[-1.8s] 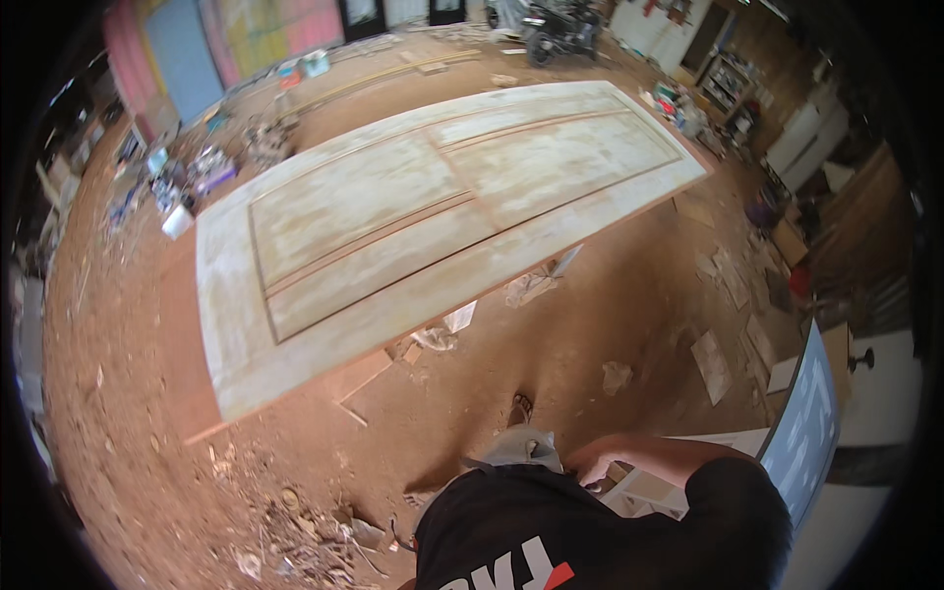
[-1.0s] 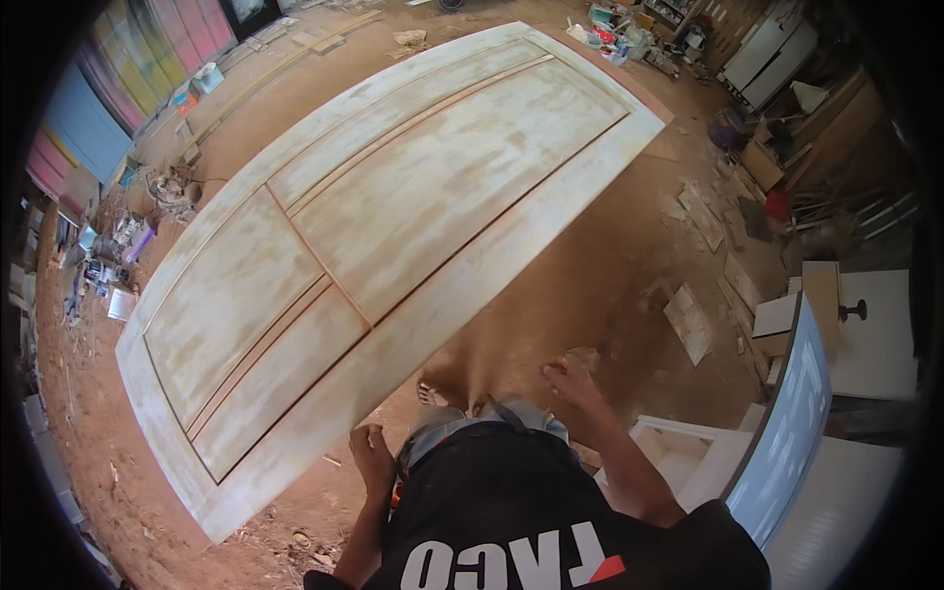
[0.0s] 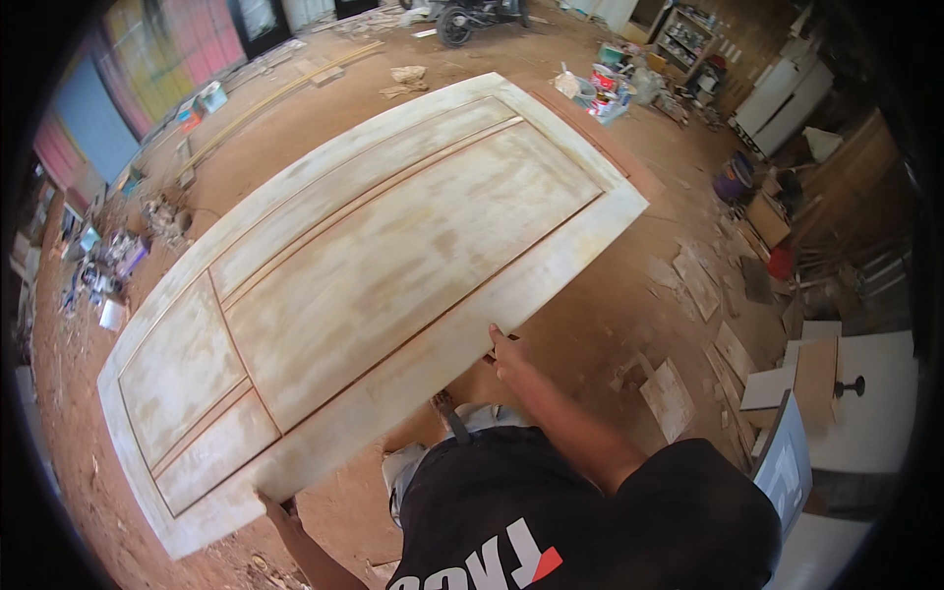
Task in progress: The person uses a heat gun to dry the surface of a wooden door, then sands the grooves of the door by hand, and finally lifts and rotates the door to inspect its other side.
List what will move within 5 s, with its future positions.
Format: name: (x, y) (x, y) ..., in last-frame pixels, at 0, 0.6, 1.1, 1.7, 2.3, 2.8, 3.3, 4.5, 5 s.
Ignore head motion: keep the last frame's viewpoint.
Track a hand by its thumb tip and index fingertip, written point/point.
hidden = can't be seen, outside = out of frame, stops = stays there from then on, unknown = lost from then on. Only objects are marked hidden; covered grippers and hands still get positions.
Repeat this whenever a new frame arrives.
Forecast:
pale yellow panelled wooden door: (327, 288) (326, 302) (309, 305) (313, 318) (325, 369) (298, 381) (197, 280) (206, 177) (220, 187)
left hand: (252, 489)/(265, 479) (268, 503)/(281, 493) (263, 515)/(270, 497) (265, 523)/(263, 506) outside/(263, 576) unknown
right hand: (492, 325)/(494, 329) (515, 333)/(512, 335) (525, 312)/(505, 315) (543, 316)/(524, 316) (632, 367)/(610, 359) (751, 304)/(717, 261) outside unknown

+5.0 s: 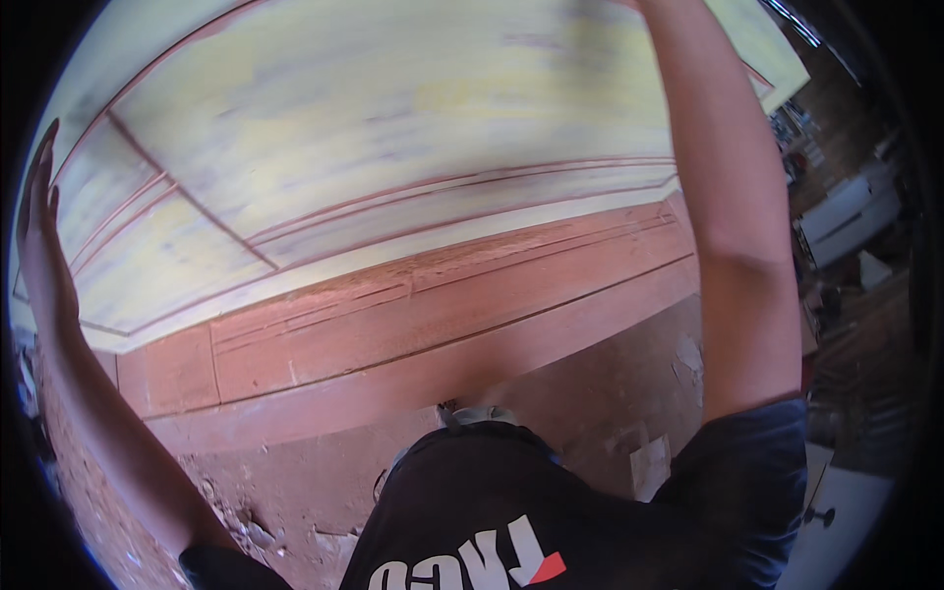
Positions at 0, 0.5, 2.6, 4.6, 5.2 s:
pale yellow panelled wooden door: (325, 147) (393, 108) (197, 224) (43, 340) (45, 347)

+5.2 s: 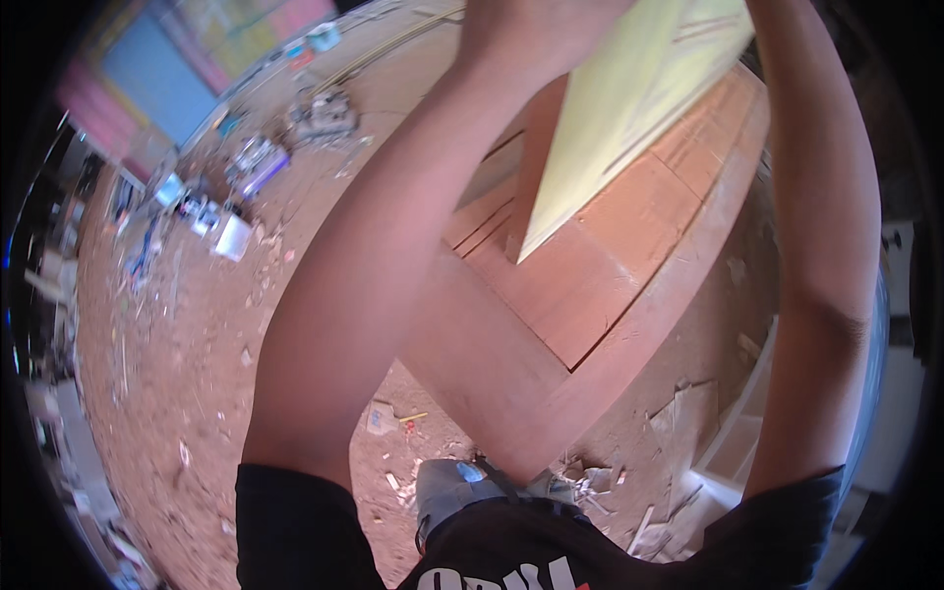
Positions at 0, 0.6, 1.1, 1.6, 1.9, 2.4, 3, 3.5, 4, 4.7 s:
pale yellow panelled wooden door: (634, 96) outside (591, 7) (668, 115) (669, 79) (698, 66) outside outside outside (585, 23)
left hand: outside (666, 53)/outside (640, 75)/outside outside outside outside outside outside outside outside

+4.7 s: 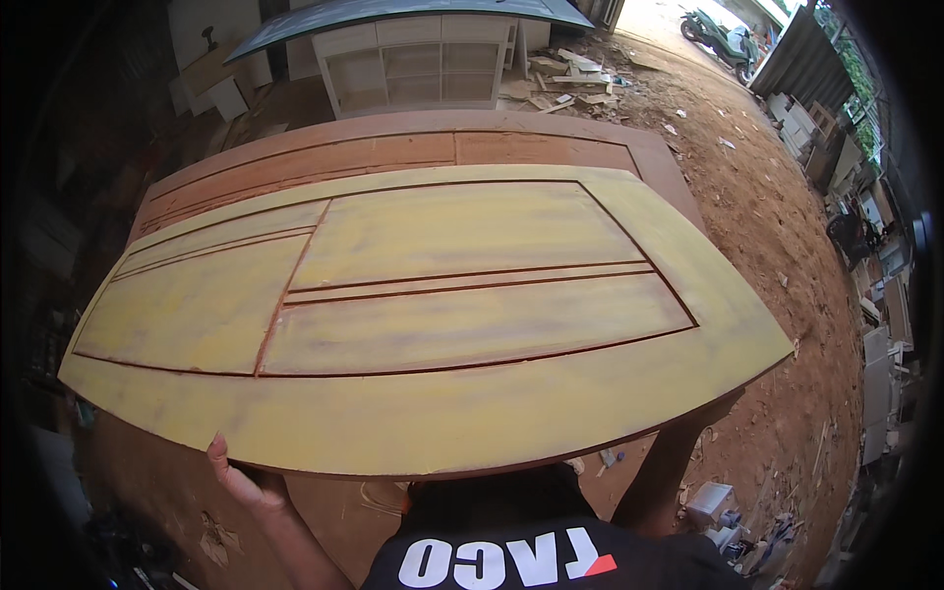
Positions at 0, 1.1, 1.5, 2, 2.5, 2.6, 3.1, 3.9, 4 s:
pale yellow panelled wooden door: (376, 288) (344, 294) (326, 311) (317, 314) (289, 302) (289, 294) (258, 317) (186, 325) (181, 325)
left hand: (216, 439)/(222, 407) (269, 469)/(282, 437) (294, 465)/(310, 434) (302, 463)/(319, 436) (316, 449)/(346, 435) (322, 445)/(355, 429) (174, 491)/(192, 472) (169, 453)/(190, 455) (166, 453)/(187, 454)
right hand: (709, 364)/(730, 361) (701, 345)/(677, 331) (662, 346)/(646, 351) (651, 351)/(641, 358) (502, 395)/(479, 407) (476, 397)/(464, 405) (500, 401)/(491, 406) (263, 455)/(281, 458) (244, 448)/(261, 450)

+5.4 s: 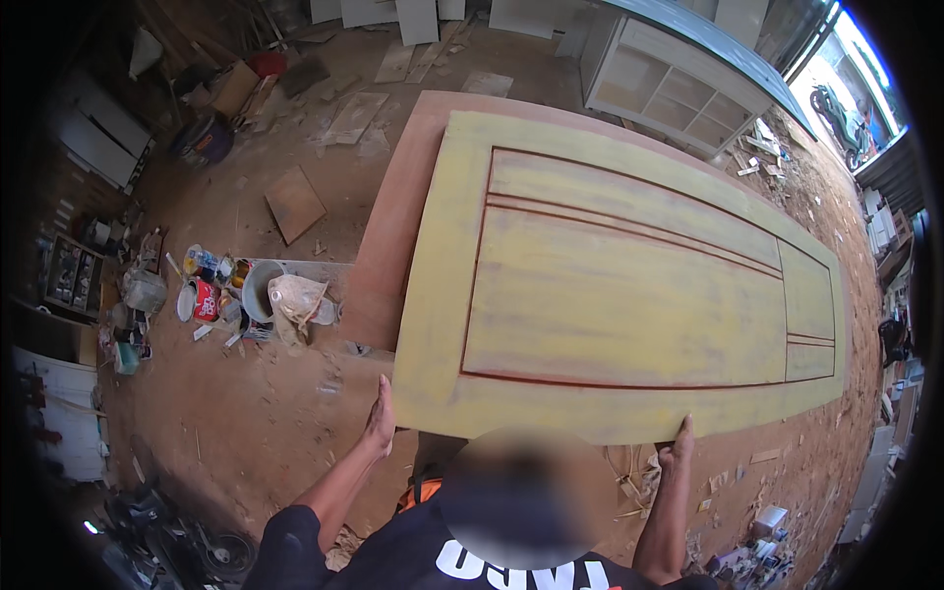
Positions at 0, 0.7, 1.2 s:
pale yellow panelled wooden door: (649, 280) (660, 275) (678, 303)
left hand: (381, 378)/(398, 381) (361, 356)/(391, 346) (360, 348)/(375, 336)
right hand: (689, 412)/(677, 405) (666, 396)/(651, 393) (657, 385)/(647, 383)

